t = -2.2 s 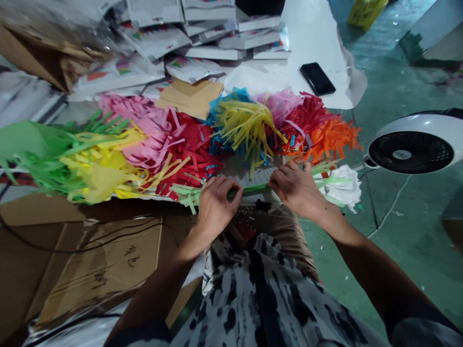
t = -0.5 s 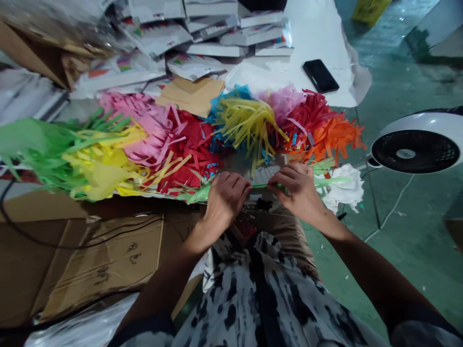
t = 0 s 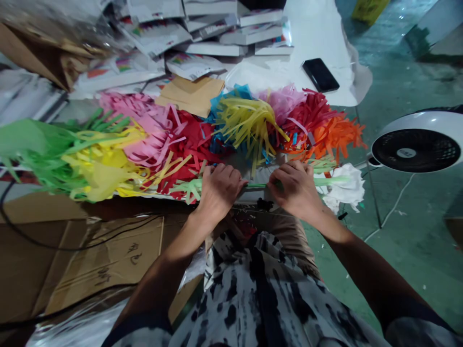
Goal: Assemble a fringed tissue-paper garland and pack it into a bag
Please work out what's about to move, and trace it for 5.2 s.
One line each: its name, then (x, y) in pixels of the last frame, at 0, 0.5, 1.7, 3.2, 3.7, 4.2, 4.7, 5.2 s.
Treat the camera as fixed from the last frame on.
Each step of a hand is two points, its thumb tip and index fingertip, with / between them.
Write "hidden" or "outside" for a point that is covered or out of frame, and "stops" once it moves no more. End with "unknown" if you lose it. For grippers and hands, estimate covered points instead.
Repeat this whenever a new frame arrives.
green fringed tissue-paper tassel: (257, 186) (267, 185) (262, 221) (224, 203) (218, 201) (218, 205) (226, 211) (234, 228)
left hand: (247, 180)/(240, 183) (247, 182)/(255, 182) (261, 225)/(259, 226) (234, 164)/(230, 168) (231, 162)/(228, 170) (224, 157)/(225, 167) (232, 179)/(228, 186) (258, 210)/(254, 219)
right hand: (272, 183)/(272, 185) (287, 183)/(278, 178) (275, 210)/(266, 217) (223, 154)/(226, 157) (252, 82)/(254, 83) (254, 74)/(256, 77) (246, 142)/(244, 145) (268, 203)/(261, 203)

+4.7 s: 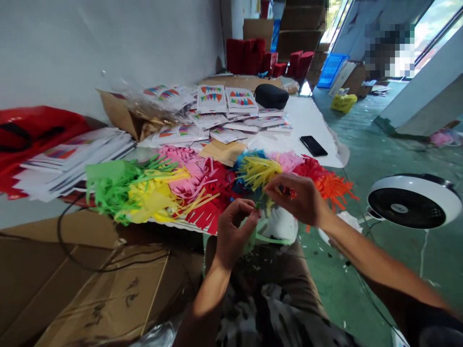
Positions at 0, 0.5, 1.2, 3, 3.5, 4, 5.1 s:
green fringed tissue-paper tassel: (255, 234) (260, 239) (260, 251) (266, 152) (251, 171) stops
green fringed tissue-paper sheet: (110, 176) (110, 176) (110, 176) (110, 176) (111, 190) (118, 146) (130, 89)
left hand: (259, 211)/(255, 217) (278, 235)/(275, 243) (282, 243)/(281, 249) (194, 185)/(194, 176) (122, 167)/(112, 159) (86, 115)/(95, 109) (99, 39)/(107, 37)
right hand: (270, 188)/(267, 189) (286, 229)/(282, 228) (291, 237)/(287, 239) (287, 168)/(288, 161) (268, 203)/(260, 196) (282, 223)/(268, 206) (305, 261)/(292, 250)

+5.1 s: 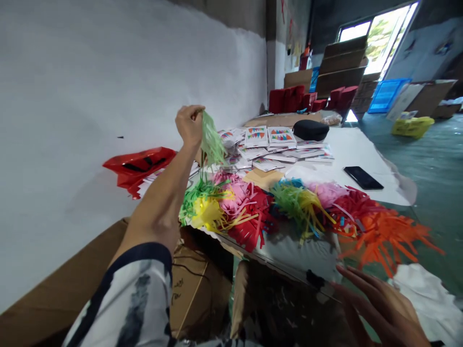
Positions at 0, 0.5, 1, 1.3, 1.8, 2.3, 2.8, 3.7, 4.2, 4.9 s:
green fringed tissue-paper sheet: (211, 140) (248, 120) (345, 259) (360, 314) (324, 265) (330, 264) (322, 261) (322, 266) stops
left hand: (203, 118)/(206, 116) (234, 108)/(239, 106) (374, 314)/(404, 326) (333, 300)/(350, 274) (283, 232)/(282, 233) (326, 294)/(338, 271) (311, 288)/(325, 282) (307, 276)/(317, 273) (308, 258)/(303, 262) (305, 255)/(298, 259)
right hand: (352, 308)/(333, 287) (353, 307)/(335, 290) (368, 311)/(402, 280) outside/(381, 302) (343, 266)/(337, 267) (360, 266)/(347, 239) (347, 302)/(332, 277) (356, 295)/(341, 284) (346, 276)/(351, 284) (344, 273)/(350, 284)

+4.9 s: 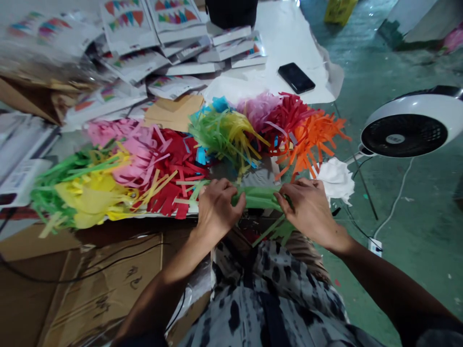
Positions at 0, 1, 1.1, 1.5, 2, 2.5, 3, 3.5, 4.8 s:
green fringed tissue-paper sheet: (259, 198) (265, 197) (265, 197) (265, 196) (245, 199) (269, 203) (267, 206) (263, 204) (270, 206)
left hand: (242, 193)/(237, 200) (263, 214)/(267, 197) (264, 216)/(268, 199) (266, 224)/(272, 204) (205, 199)/(203, 203) (262, 222)/(269, 210) (260, 212)/(257, 213) (248, 199)/(242, 203) (265, 216)/(271, 210)
right hand: (277, 194)/(283, 200) (274, 188)/(281, 192) (279, 189)/(283, 189) (298, 213)/(279, 201) (284, 220)/(276, 212) (281, 219)/(276, 207) (282, 211)/(280, 212) (283, 202)/(286, 205) (286, 217)/(273, 211)

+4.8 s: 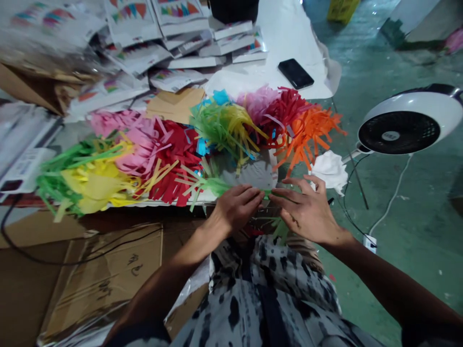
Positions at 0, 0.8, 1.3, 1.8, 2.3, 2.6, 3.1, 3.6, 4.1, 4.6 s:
green fringed tissue-paper sheet: (266, 195) (257, 202) (258, 198) (258, 198) (250, 198) (266, 201) (260, 199) (260, 199) (262, 206) (268, 210)
left hand: (262, 205)/(267, 199) (244, 211)/(253, 206) (242, 198)/(241, 198) (244, 195)/(251, 192) (219, 195)/(228, 191) (252, 204)/(260, 203) (253, 201)/(252, 201) (250, 195)/(246, 193) (250, 214)/(259, 209) (251, 217)/(263, 213)
right hand: (281, 206)/(270, 200) (272, 205)/(261, 205) (276, 198)/(276, 200) (273, 197)/(270, 196) (286, 207)/(274, 204) (283, 210)/(273, 205) (271, 200)/(269, 201) (272, 197)/(272, 199) (268, 207)/(262, 206) (284, 211)/(280, 214)

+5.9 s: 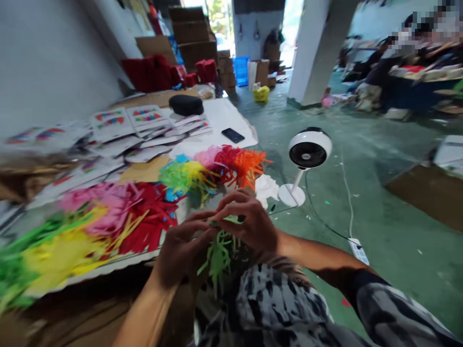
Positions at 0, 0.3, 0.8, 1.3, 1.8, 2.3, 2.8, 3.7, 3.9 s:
green fringed tissue-paper sheet: (217, 251) (199, 244) (192, 243) (177, 240) (172, 234) (170, 236) (166, 241) (193, 245) (198, 248)
left hand: (218, 231)/(216, 233) (188, 216)/(188, 217) (203, 220)/(200, 221) (189, 213)/(185, 215) (177, 203)/(183, 204) (176, 204)/(182, 208) (167, 206)/(171, 206) (204, 216)/(203, 217) (210, 218)/(208, 219)
right hand: (213, 222)/(214, 225) (215, 229)/(205, 229) (197, 215)/(194, 213) (181, 205)/(184, 208) (191, 147)/(191, 147) (194, 153)/(194, 153) (170, 151)/(172, 147) (197, 208)/(204, 208) (204, 209)/(209, 210)

